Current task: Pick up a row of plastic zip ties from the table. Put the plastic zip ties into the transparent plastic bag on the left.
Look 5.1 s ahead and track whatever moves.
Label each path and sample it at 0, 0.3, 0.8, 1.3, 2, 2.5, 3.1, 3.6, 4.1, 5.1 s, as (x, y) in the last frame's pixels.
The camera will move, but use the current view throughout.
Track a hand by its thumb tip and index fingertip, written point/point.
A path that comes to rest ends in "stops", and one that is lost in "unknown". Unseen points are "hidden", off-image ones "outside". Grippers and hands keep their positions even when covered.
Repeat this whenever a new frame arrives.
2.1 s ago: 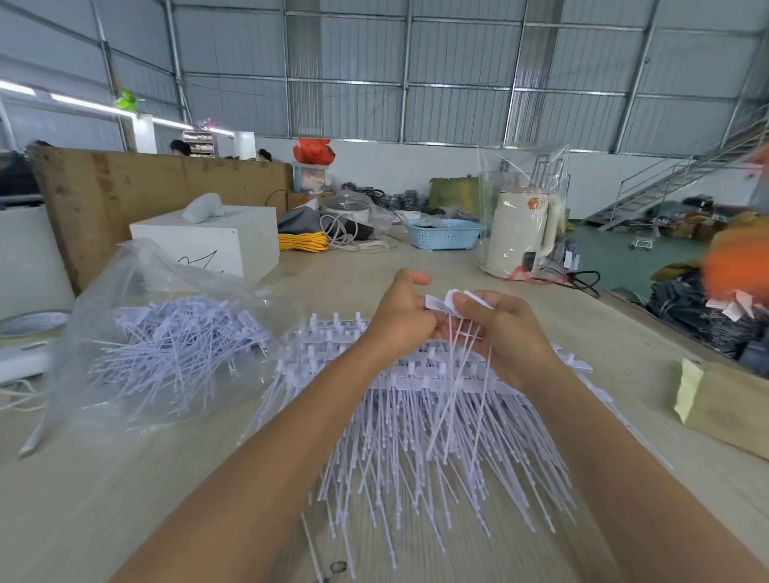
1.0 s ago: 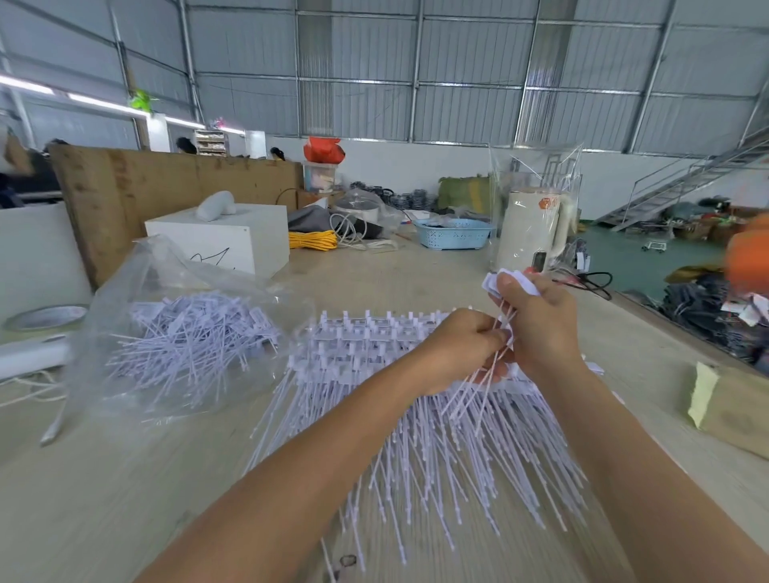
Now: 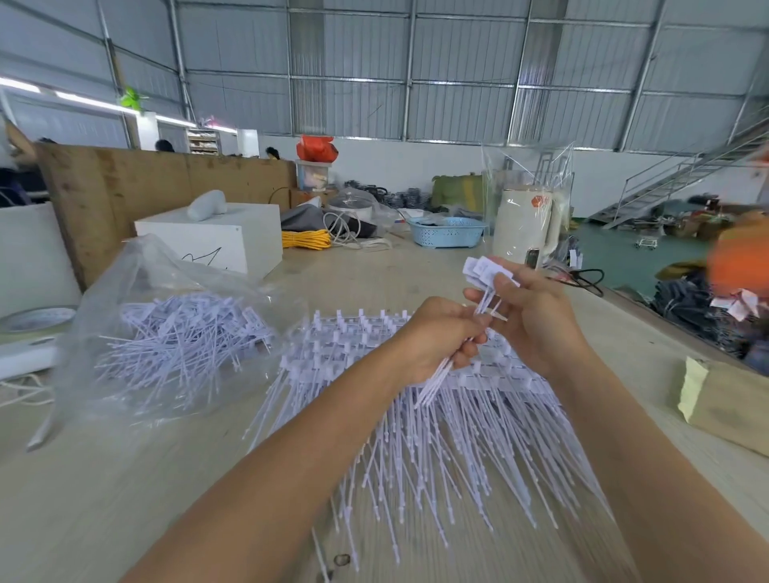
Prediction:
bunch of white plastic zip ties: (477, 313) (477, 316) (465, 308) (417, 303) (177, 277) (172, 320) hidden hidden hidden hidden
row of white plastic zip ties: hidden hidden hidden hidden hidden hidden hidden (433, 355) (447, 356) (439, 293)
left hand: (486, 322)/(488, 328) (481, 323)/(492, 330) (471, 322)/(476, 338) (417, 318)/(422, 343) (194, 297)/(206, 309) (181, 326)/(179, 330) (225, 321)/(206, 302) (419, 328)/(428, 318) (442, 347)/(428, 359) (438, 270)/(436, 255)
right hand: (492, 277)/(480, 260) (491, 281)/(474, 274) (482, 274)/(465, 270) (415, 289)/(410, 292) (213, 247)/(224, 227) (229, 338)/(238, 323) (243, 338)/(247, 312) (480, 332)/(471, 332) (533, 342)/(519, 337) (567, 315)/(565, 306)

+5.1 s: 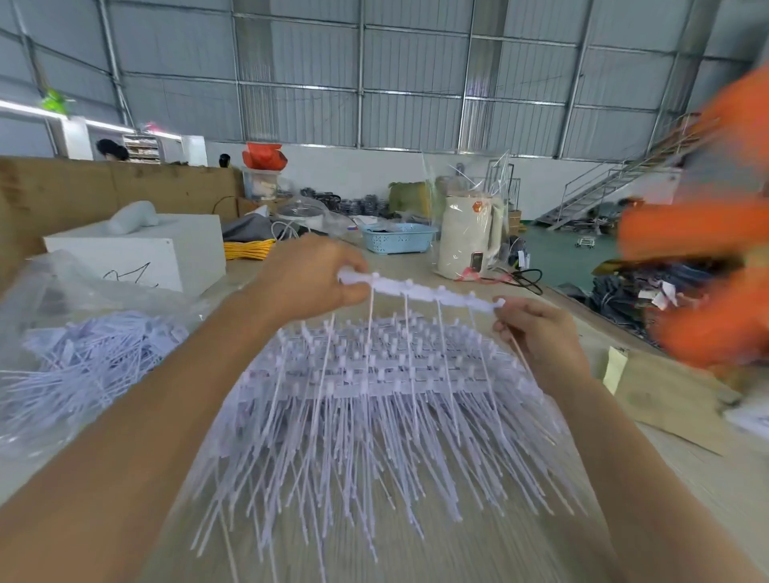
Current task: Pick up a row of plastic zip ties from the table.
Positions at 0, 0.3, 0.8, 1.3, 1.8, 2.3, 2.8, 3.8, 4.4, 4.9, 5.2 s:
row of white plastic zip ties: (373, 301) (377, 259) (353, 354) (338, 340) (333, 367) (315, 372) (321, 371) (326, 381) (299, 388) stops
left hand: (369, 278)/(368, 262) (403, 226)/(401, 209) (304, 348)/(250, 351) (291, 305)/(249, 319) (238, 369)/(204, 350) (457, 343)/(437, 350) (463, 334)/(454, 346) (464, 340)/(464, 349) (439, 356)/(426, 356) (450, 350)/(440, 352) (435, 345)/(435, 353)
right hand: (497, 316)/(494, 307) (507, 300)/(508, 281) (490, 357)/(499, 342) (488, 343)/(491, 329) (468, 359)/(464, 344) (468, 338)/(465, 323) (460, 330)/(466, 338) (489, 335)/(486, 328) (469, 314)/(466, 320) (444, 338)/(437, 342) (444, 348)/(438, 341)

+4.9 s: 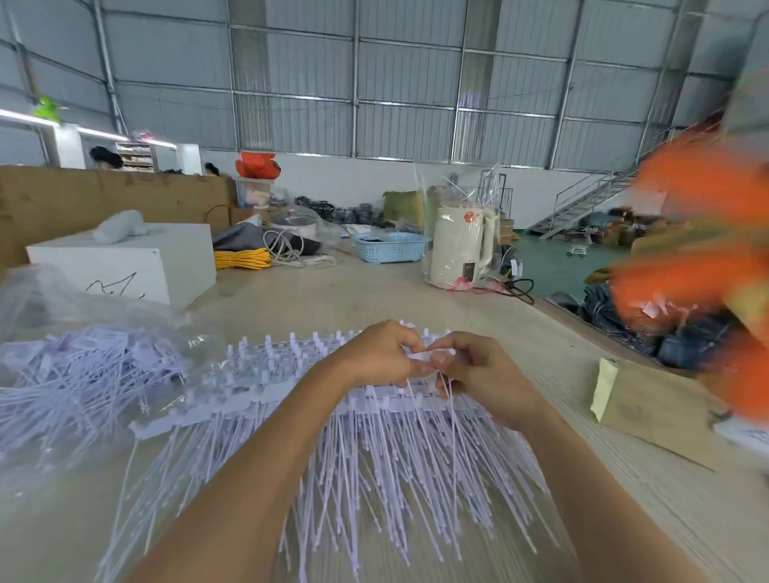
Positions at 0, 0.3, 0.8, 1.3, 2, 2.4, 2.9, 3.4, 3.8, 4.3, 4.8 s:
row of white plastic zip ties: (284, 394) (283, 398) (276, 404) (318, 398) (324, 400) (331, 394) (327, 396) (325, 398) (324, 401) (348, 393) (363, 381)
left hand: (438, 364)/(428, 367) (423, 359)/(423, 367) (412, 354)/(409, 359) (388, 382)/(406, 361) (402, 381)/(396, 385) (403, 368)/(397, 380) (390, 355)/(389, 359) (377, 399)/(400, 370) (382, 396)/(382, 344) (381, 378)/(361, 384) (384, 354)/(369, 385)
right hand: (432, 352)/(425, 356) (432, 362)/(426, 355) (441, 349)/(429, 340) (552, 290)/(557, 294) (395, 353)/(403, 360) (404, 359)/(406, 358) (413, 349)/(418, 355) (425, 338)/(441, 325) (370, 372)/(382, 371) (383, 356)/(392, 370) (412, 334)/(410, 342)

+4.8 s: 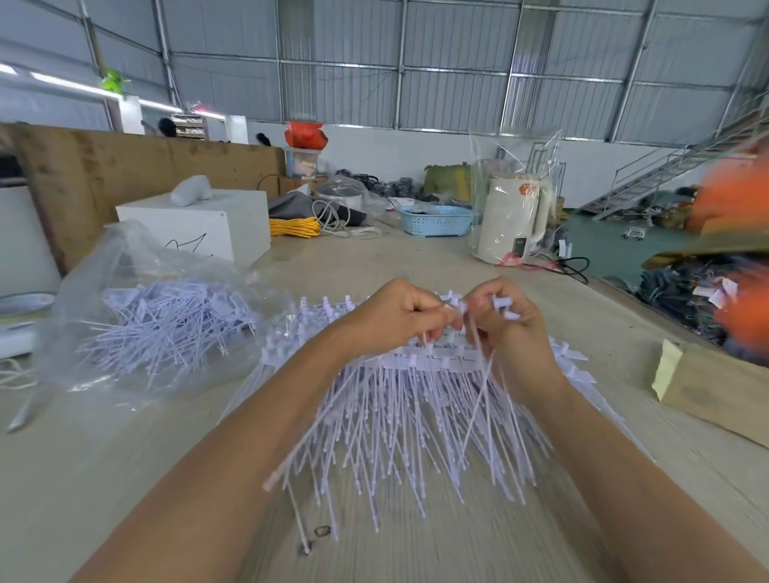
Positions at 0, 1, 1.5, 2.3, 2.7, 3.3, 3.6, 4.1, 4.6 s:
row of white plastic zip ties: (427, 339) (415, 344) (428, 343) (392, 326) (407, 327) (423, 333) (418, 337) (422, 337) (439, 335)
left hand: (447, 316)/(433, 343) (423, 346)/(424, 307) (438, 334)/(432, 331) (421, 292)/(418, 311) (406, 316)/(427, 286) (432, 332)/(421, 298) (421, 337)/(421, 292) (418, 317)/(418, 305) (432, 326)/(431, 329)
right hand: (476, 298)/(475, 305) (423, 316)/(430, 322) (434, 326)/(443, 326) (539, 279)/(556, 279) (501, 286)/(504, 279) (421, 313)/(432, 307) (419, 340)/(430, 330) (423, 326)/(435, 325) (435, 331)/(442, 318)

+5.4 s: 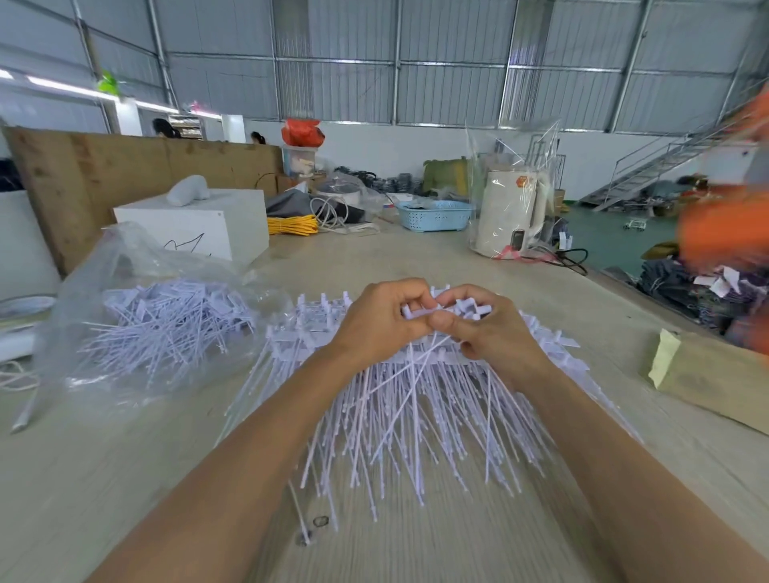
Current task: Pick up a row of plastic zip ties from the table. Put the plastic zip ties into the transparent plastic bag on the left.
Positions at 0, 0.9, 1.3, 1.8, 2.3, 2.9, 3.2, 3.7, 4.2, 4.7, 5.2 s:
row of white plastic zip ties: (435, 327) (528, 316) (572, 283) (460, 257) (284, 258) (153, 308) (186, 292) hidden hidden hidden hidden
row of white plastic zip ties: hidden hidden hidden hidden hidden hidden hidden hidden (385, 340) (400, 315) (436, 315)
left hand: (444, 318)/(440, 312) (436, 317)/(411, 315) (415, 287)/(409, 296) (505, 302)/(479, 248) (258, 275)/(277, 253) (157, 320)/(159, 333) (181, 318)/(192, 291) (219, 312)/(208, 281) (378, 341)/(375, 319) (420, 319)/(414, 305) (467, 307)/(454, 298)
right hand: (428, 315)/(434, 307) (505, 260)/(517, 271) (550, 229)/(553, 241) (446, 175)/(461, 192) (269, 220)/(287, 239) (233, 335)/(242, 333) (247, 316)/(282, 260) (236, 280)/(247, 260) (442, 326)/(437, 328) (454, 303)/(442, 309) (452, 287)/(450, 308)

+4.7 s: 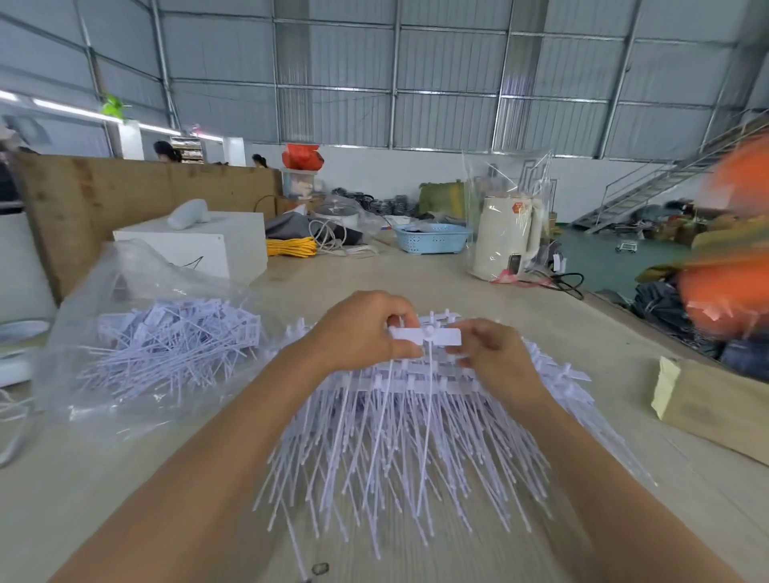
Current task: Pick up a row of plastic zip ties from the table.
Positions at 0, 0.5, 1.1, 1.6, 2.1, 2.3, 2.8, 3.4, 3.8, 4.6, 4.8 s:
row of white plastic zip ties: (402, 344) (439, 345) (439, 364) (439, 367) (439, 354) (443, 359) (431, 365) (419, 357) (430, 367) (442, 366) (439, 352)
left hand: (423, 348)/(418, 334) (470, 336)/(457, 327) (458, 351)/(462, 379) (475, 385)/(446, 286) (440, 360)/(448, 326) (436, 336)/(438, 326) (433, 362)/(431, 365) (437, 349)/(440, 346) (421, 375)/(437, 353) (430, 363)/(410, 389) (431, 341)/(432, 376)
right hand: (457, 332)/(445, 338) (455, 316)/(453, 337) (486, 319)/(491, 330) (441, 327)/(426, 349) (450, 337)/(454, 344) (451, 343)/(452, 346) (438, 354)/(444, 353) (516, 310)/(519, 311) (444, 335)/(442, 351) (441, 363)/(440, 356) (447, 345)/(443, 338)

